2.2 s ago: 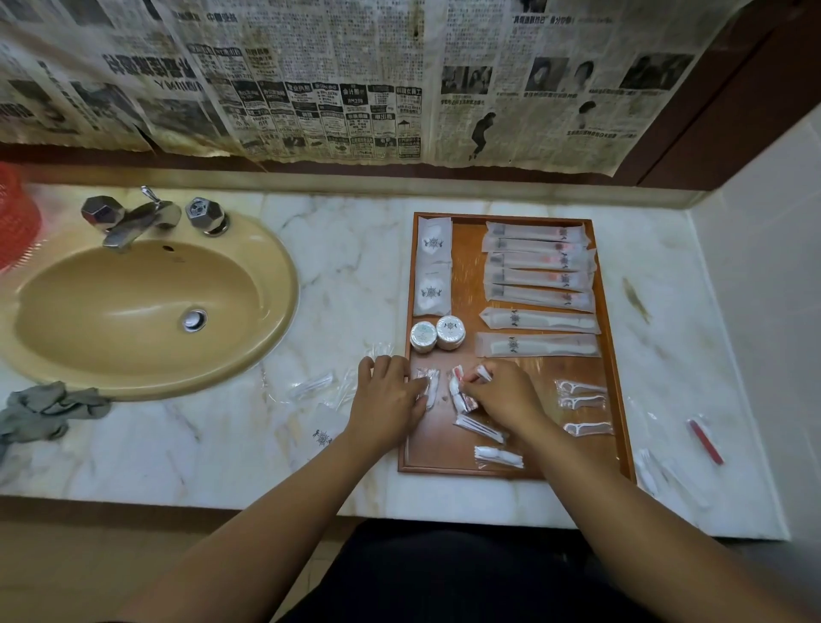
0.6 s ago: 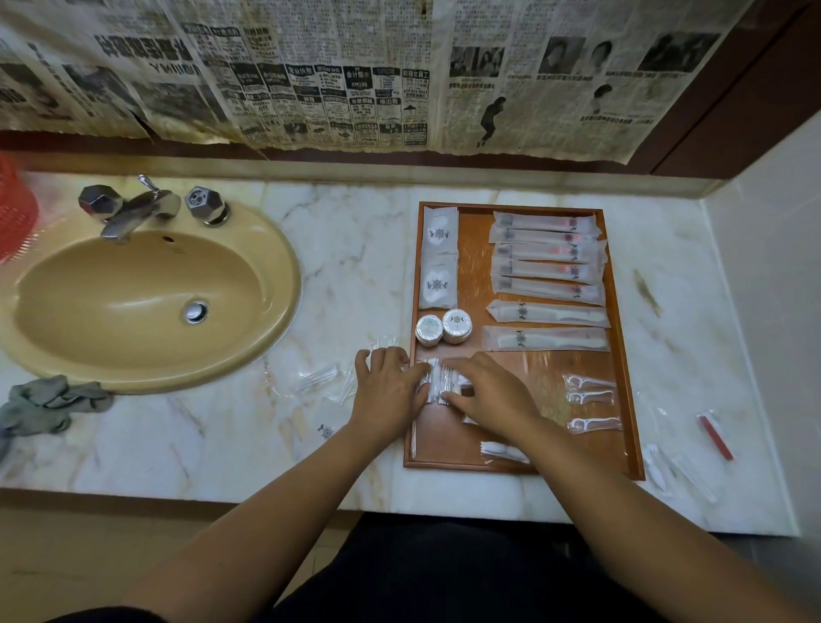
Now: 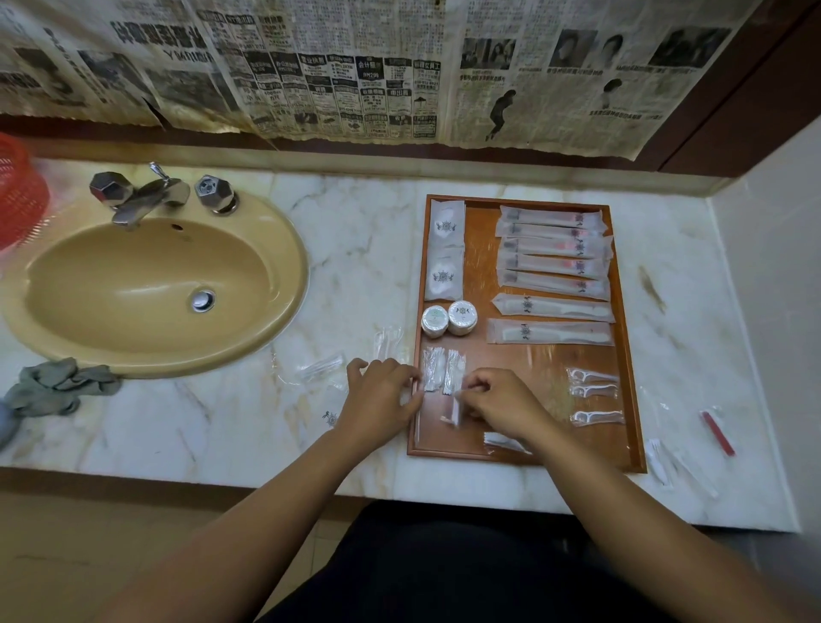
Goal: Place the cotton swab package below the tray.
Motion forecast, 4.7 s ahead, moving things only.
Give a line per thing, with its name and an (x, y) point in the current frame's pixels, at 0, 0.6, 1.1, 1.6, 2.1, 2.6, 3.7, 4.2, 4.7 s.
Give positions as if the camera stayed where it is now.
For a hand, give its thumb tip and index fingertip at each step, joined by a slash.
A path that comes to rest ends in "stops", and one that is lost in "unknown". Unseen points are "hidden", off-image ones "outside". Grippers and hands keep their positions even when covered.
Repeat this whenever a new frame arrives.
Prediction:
clear cotton swab package: (455, 407) (443, 424) (426, 422) stops
clear cotton swab package: (494, 420) (494, 420) (494, 420) (494, 420) (494, 420) (502, 417) (440, 423) stops
small white packet: (505, 442) (505, 442) (505, 442) (505, 442) (505, 442) (505, 442) (505, 442) (505, 442) (502, 415)
wrapped white floss pick: hidden (418, 421) (402, 405) (405, 390) (429, 373) (465, 382) (399, 405) (436, 397) (435, 396)
left hand: (419, 387)/(418, 375) (425, 395)/(404, 401) (406, 380)/(399, 389) (408, 370)/(401, 380) (424, 354)/(420, 365) (467, 366)/(464, 373) (397, 381)/(397, 388) (441, 375)/(437, 385) (441, 374)/(436, 384)
right hand: (459, 397)/(461, 400) (442, 425)/(455, 417) (427, 417)/(432, 418) (453, 399)/(430, 377) (496, 393)/(489, 379) (494, 419)/(495, 404) (438, 431)/(457, 438) (510, 435)/(504, 419) (496, 412)/(498, 415)

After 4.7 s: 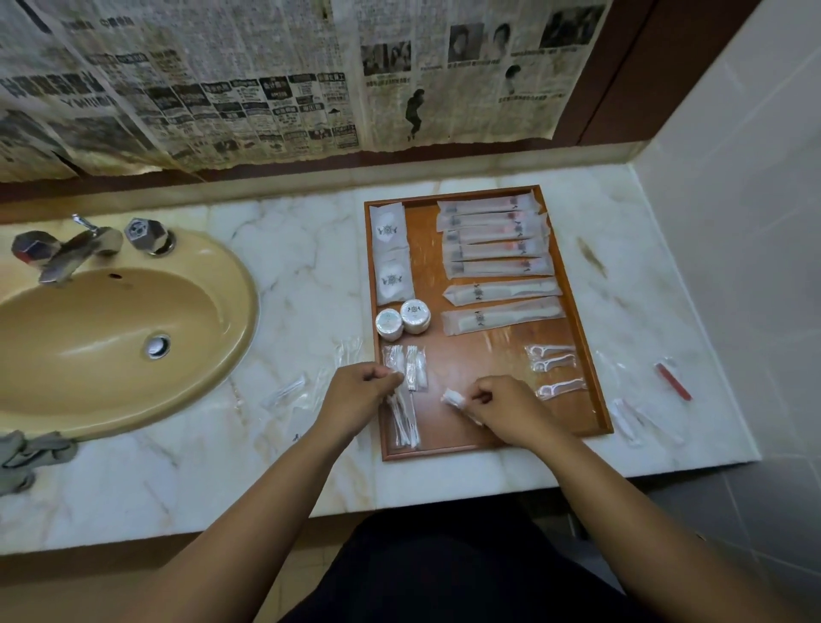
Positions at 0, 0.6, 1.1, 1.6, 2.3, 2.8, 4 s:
small white packet: (460, 403) (411, 365) (395, 359) (412, 363) stops
wrapped white floss pick: (398, 397) (381, 397) (371, 398) (376, 387) (399, 387) (409, 383) (565, 376)
left hand: (399, 374)/(396, 385) (375, 373)/(374, 385) (360, 375)/(359, 387) (348, 362)/(352, 379) (381, 391)/(354, 336) (352, 376)/(350, 365) (495, 349)/(491, 353)
right hand: (461, 401)/(464, 405) (414, 359)/(422, 371) (390, 362)/(397, 370) (380, 385)/(373, 380) (403, 386)/(401, 383) (412, 383)/(411, 380) (571, 378)/(571, 371)

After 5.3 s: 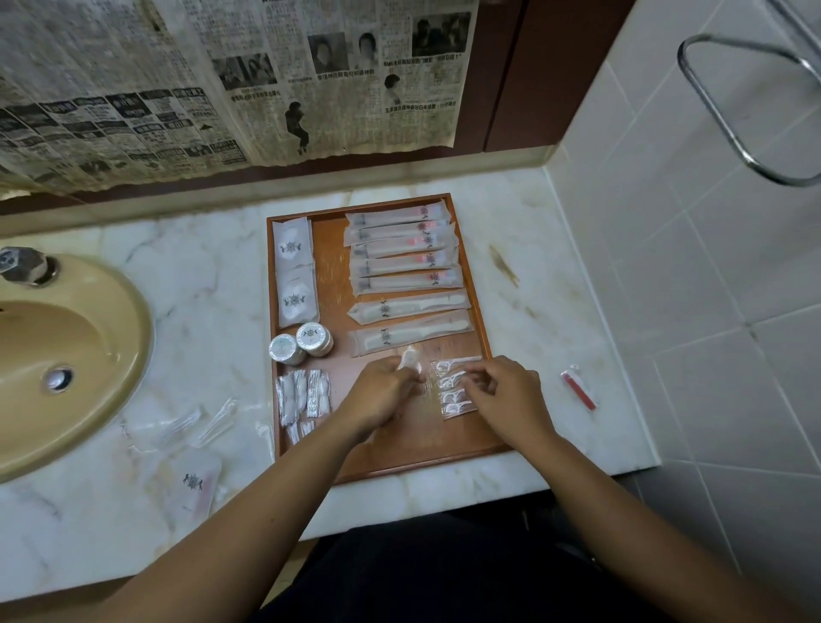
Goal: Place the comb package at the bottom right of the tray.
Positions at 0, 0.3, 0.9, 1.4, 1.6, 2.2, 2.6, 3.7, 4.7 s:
wrapped white floss pick: (410, 361) (432, 358) (454, 366) (457, 364) stops
wrapped white floss pick: (410, 361) (430, 358) (422, 359) (382, 348) (382, 348) (428, 366) (443, 378) (460, 393) hidden
wrapped white floss pick: (410, 361) (436, 359) (433, 357) (388, 345) (387, 345) (415, 344) (434, 353) (416, 356) (432, 397)
wrapped white floss pick: (410, 361) (430, 358) (422, 359) (382, 348) (382, 348) (407, 347) (424, 354) (415, 355) (421, 381)
left hand: (413, 367)/(419, 380) (442, 359)/(441, 378) (435, 354)/(425, 386) (383, 349)/(401, 358) (383, 351)/(399, 360) (428, 349)/(429, 358) (443, 357)/(443, 370) (416, 363)/(413, 372) (445, 396)/(431, 392)
right hand: (465, 379)/(462, 371) (454, 371)/(454, 378) (467, 376)/(467, 376) (474, 354)/(470, 357) (471, 352)/(468, 356) (443, 373)/(447, 368) (449, 392)/(454, 384) (486, 391)/(482, 392) (454, 408)/(458, 397)

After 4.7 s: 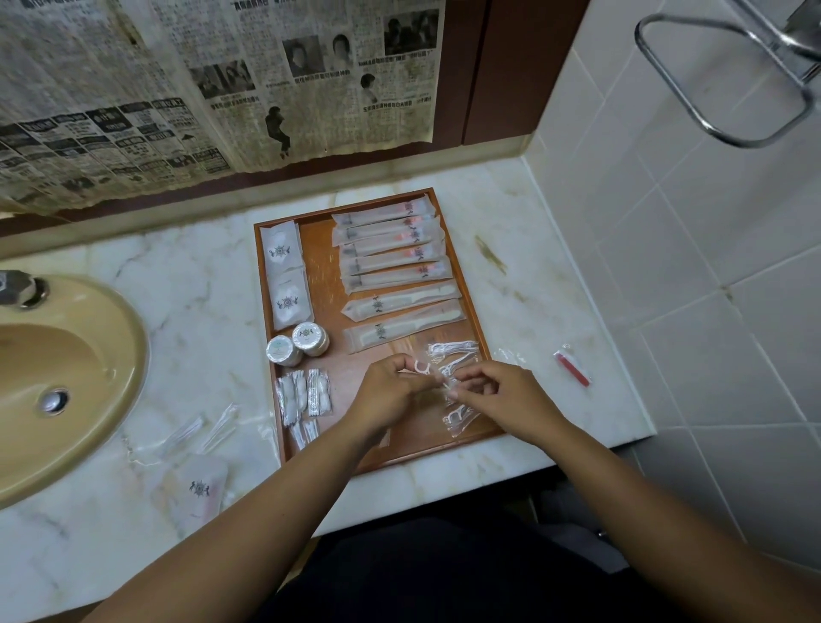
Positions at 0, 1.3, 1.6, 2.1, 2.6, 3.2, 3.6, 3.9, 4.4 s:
wrapped white floss pick: (430, 372) (409, 363) (420, 360) (426, 359) (398, 366) stops
wrapped white floss pick: (418, 369) hidden hidden hidden (385, 368) (417, 382) (390, 377) (384, 384) (390, 383)
left hand: (443, 382)/(429, 379) (384, 381)/(382, 381) (388, 376)/(391, 370) (401, 371)/(398, 370) (377, 355)/(378, 326) (409, 385)/(412, 384) (371, 391)/(372, 386) (376, 386)/(372, 382) (380, 388)/(376, 386)
right hand: (453, 393)/(456, 381) (428, 365)/(418, 359) (460, 364)/(447, 355) (458, 358)/(446, 352) (408, 377)/(408, 375) (423, 363)/(423, 346) (408, 383)/(401, 377) (388, 391)/(390, 387) (398, 380)/(394, 367)

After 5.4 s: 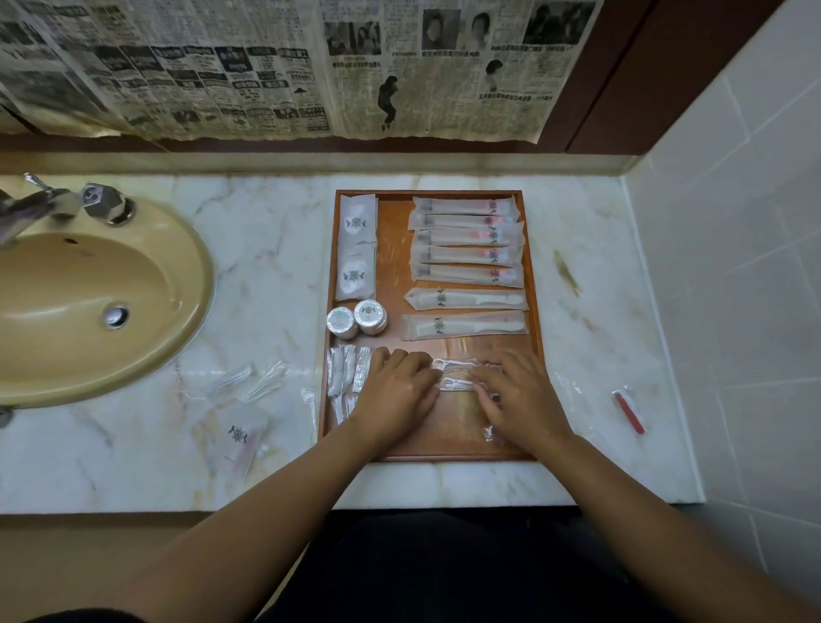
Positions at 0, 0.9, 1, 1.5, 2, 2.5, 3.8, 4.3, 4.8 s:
clear cotton swab package: (228, 382) (233, 380) (234, 380) (210, 375) (186, 385) (233, 371) (354, 417) (363, 409) (363, 417)
wrapped white floss pick: (264, 382) (264, 382) (264, 382) (264, 391) (270, 388) (315, 389) (423, 397) stops
left hand: (433, 385)/(435, 377) (213, 396)/(221, 379) (211, 398)/(220, 388) (197, 385)/(205, 371) (172, 399)/(183, 380) (225, 381)/(229, 372) (363, 410)/(348, 411) (363, 418)/(358, 403) (336, 435)/(326, 442)
right hand: (480, 385)/(475, 373) (270, 384)/(260, 371) (274, 381)/(271, 379) (283, 376)/(279, 375) (265, 392)/(271, 386) (305, 399)/(301, 396) (415, 405)/(417, 409) (424, 406)/(422, 409) (422, 408)/(419, 411)

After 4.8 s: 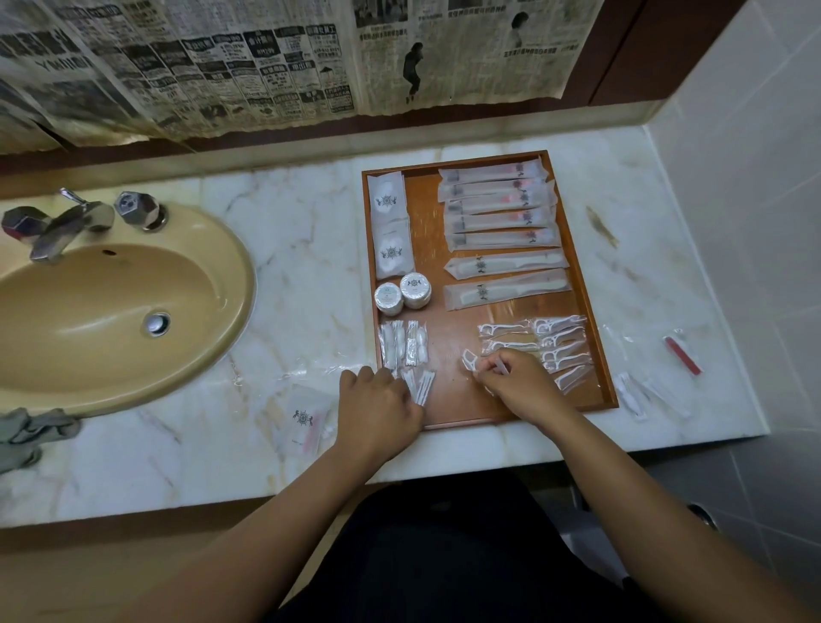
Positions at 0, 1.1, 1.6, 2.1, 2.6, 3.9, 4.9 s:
wrapped white floss pick: (484, 364) (437, 378) (439, 375) (513, 368) (513, 372) (507, 360) (507, 360)
wrapped white floss pick: (573, 378) (573, 378) (573, 378) hidden hidden (533, 368) (508, 378)
left hand: (401, 406)/(391, 415) (397, 406)/(398, 391) (401, 390)/(403, 379) (465, 361)/(464, 359) (475, 361)/(469, 357) (488, 371)/(491, 361) (488, 386)/(477, 388)
right hand: (481, 372)/(478, 375) (425, 398)/(446, 386) (426, 382)/(447, 393) (519, 373)/(513, 362) (525, 393)/(525, 377) (533, 368)/(527, 332) (529, 389)/(520, 385)

